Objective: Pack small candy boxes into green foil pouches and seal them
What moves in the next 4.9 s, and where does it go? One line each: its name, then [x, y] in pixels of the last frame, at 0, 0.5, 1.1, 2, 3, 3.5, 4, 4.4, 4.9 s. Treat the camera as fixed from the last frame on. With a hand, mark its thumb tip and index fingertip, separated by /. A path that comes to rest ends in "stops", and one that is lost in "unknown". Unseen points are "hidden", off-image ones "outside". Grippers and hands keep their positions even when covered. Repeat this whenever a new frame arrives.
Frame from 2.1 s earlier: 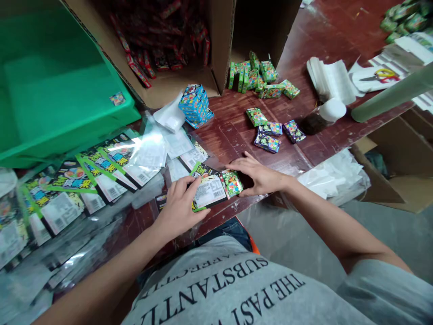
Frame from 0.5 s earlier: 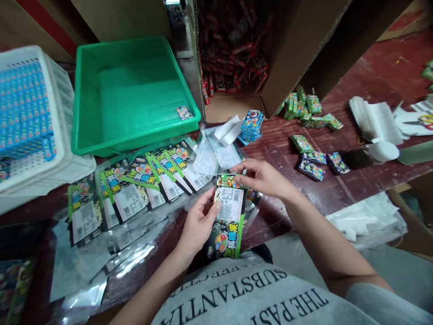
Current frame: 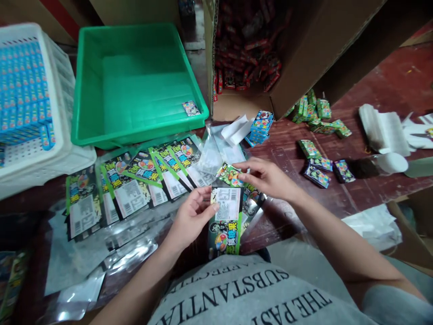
white label sheet: [236, 130] [236, 130] [236, 130] [236, 130] [216, 147] [244, 155] [268, 150] [253, 179] [248, 179]
left hand: [221, 205]/[216, 191] [217, 205]/[211, 189] [211, 189]/[211, 181] [217, 191]/[217, 190] [208, 155]/[199, 136] [227, 163]/[249, 155] [258, 159]/[253, 153] [246, 167]/[247, 146] [238, 168]/[248, 144]
right hand: [238, 177]/[230, 167] [239, 196]/[240, 180] [234, 194]/[229, 188] [236, 193]/[234, 191] [237, 128]/[235, 123] [267, 170]/[278, 140] [251, 186]/[252, 163] [263, 164]/[257, 147] [269, 162]/[266, 149]

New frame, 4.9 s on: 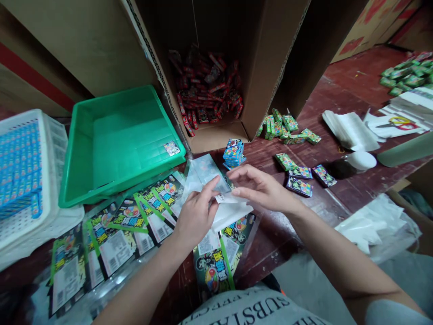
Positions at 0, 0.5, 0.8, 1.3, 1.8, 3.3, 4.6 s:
green and black foil pouch: [213, 265] [213, 265] [213, 265] [213, 265] [218, 261] [191, 228] [233, 268]
white label sheet: [230, 209] [230, 222] [237, 224] [343, 203] hidden hidden hidden
left hand: [215, 203]/[219, 179] [222, 197]/[222, 204] [227, 201]/[225, 209] unknown
right hand: [233, 196]/[229, 184] [230, 204]/[228, 178] [236, 197]/[235, 169] [375, 202]/[421, 200] unknown

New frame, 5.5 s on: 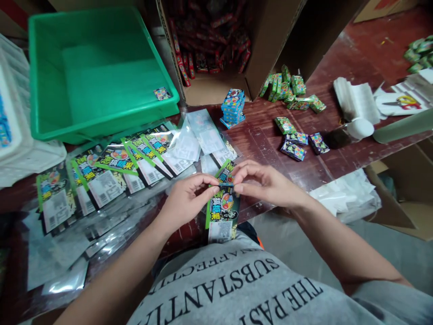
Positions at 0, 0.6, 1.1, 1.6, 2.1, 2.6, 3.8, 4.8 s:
green and black foil pouch: [223, 213] [204, 228] [15, 305] [10, 292] [10, 292] hidden hidden hidden
green and black foil pouch: [56, 199] [56, 199] [44, 209] [56, 249] [148, 232] [215, 182] [238, 189] [238, 189]
purple candy box: [294, 151] [294, 151] [294, 151] [294, 151] [294, 151] [294, 151] [294, 151] [276, 173]
left hand: [218, 190]/[220, 187] [196, 213]/[189, 190] [20, 289]/outside outside/[42, 238] [158, 211]/[165, 216] [215, 169]/[213, 169] [219, 117]/[226, 71] [262, 176]/[273, 157]
right hand: [237, 190]/[237, 188] [204, 193]/[204, 186] [78, 247]/[46, 224] [80, 277]/[66, 283] [147, 202]/[155, 193] [230, 165]/[230, 160] [302, 142]/[292, 123] [276, 183]/[278, 153]

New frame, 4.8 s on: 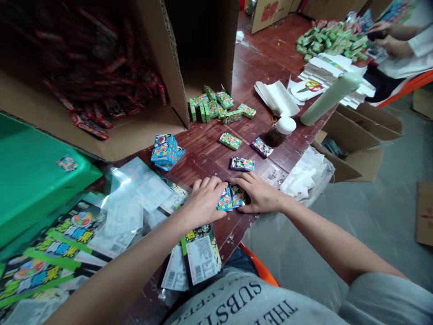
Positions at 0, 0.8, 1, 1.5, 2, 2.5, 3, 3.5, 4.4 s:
green and black foil pouch: [200, 251] [204, 231] [196, 226] [200, 226] [202, 226] [200, 233] [195, 233] stops
blue candy box: [225, 200] [232, 201] [239, 228] [224, 215] [223, 217] hidden hidden hidden hidden
purple candy box: [237, 196] [247, 198] [255, 221] [233, 210] [231, 215] hidden hidden hidden hidden
green candy box: [230, 141] [230, 141] [230, 141] [230, 141] [230, 141] [230, 141] [224, 136] [247, 189] [259, 187]
red candy box: hidden hidden hidden hidden hidden hidden [103, 123] [229, 186] [240, 184]
left hand: [223, 209]/[226, 185] [196, 249]/[211, 218] [194, 246]/[193, 212] [203, 243]/[197, 214] [203, 243]/[199, 213] [188, 226]/[180, 206] [100, 117]/[92, 118] [229, 193]/[231, 171] [236, 194]/[237, 180]
right hand: [239, 209]/[228, 179] [243, 225]/[234, 191] [255, 242]/[236, 208] [239, 234]/[223, 197] [236, 233]/[218, 205] [229, 209]/[219, 187] [224, 143]/[221, 126] [263, 194]/[256, 179] [261, 202]/[256, 170]

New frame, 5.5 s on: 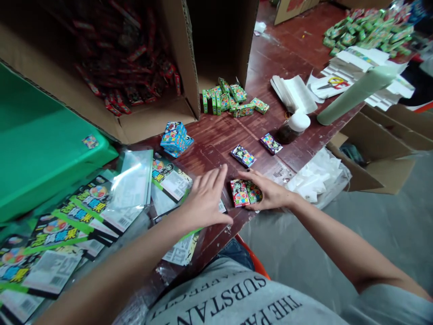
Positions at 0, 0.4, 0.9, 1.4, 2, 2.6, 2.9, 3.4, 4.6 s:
green and black foil pouch: [203, 215] [203, 213] [207, 210] [197, 217] [188, 219] [175, 223] [172, 231] [175, 256] [173, 255]
green candy box: [253, 191] [240, 195] [233, 200] [220, 204] [191, 200] [166, 212] [141, 200] hidden hidden
red candy box: [239, 192] [228, 200] [223, 198] hidden hidden hidden hidden hidden hidden
left hand: [230, 219]/[226, 169] [199, 231]/[203, 196] [202, 228]/[204, 194] [188, 239]/[186, 202] [177, 247]/[163, 210] [163, 250]/[136, 215] [152, 241]/[126, 217] [138, 251]/[134, 234] [150, 222]/[151, 222]
right hand: [248, 209]/[239, 174] [237, 214]/[218, 182] [242, 213]/[225, 189] [231, 214]/[205, 197] [206, 208]/[174, 199] [182, 219]/[145, 209] [162, 216]/[140, 194] [162, 231]/[165, 211] [165, 219]/[168, 216]

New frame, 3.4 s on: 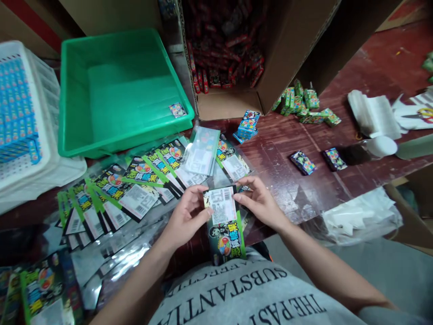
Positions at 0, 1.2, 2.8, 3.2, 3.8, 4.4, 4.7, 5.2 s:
green and black foil pouch: [224, 223] [232, 219] [238, 219] [239, 215] stops
white label sheet: hidden hidden hidden [398, 89] [308, 168] [296, 183] [294, 186] [291, 183]
left hand: [212, 205]/[208, 191] [228, 185]/[226, 186] [240, 192]/[242, 181] [258, 181]/[251, 151] [293, 172]/[298, 165] [300, 148]/[288, 145] [289, 145]/[279, 154] [294, 156]/[283, 149]
right hand: [236, 196]/[237, 181] [243, 187]/[242, 186] unknown

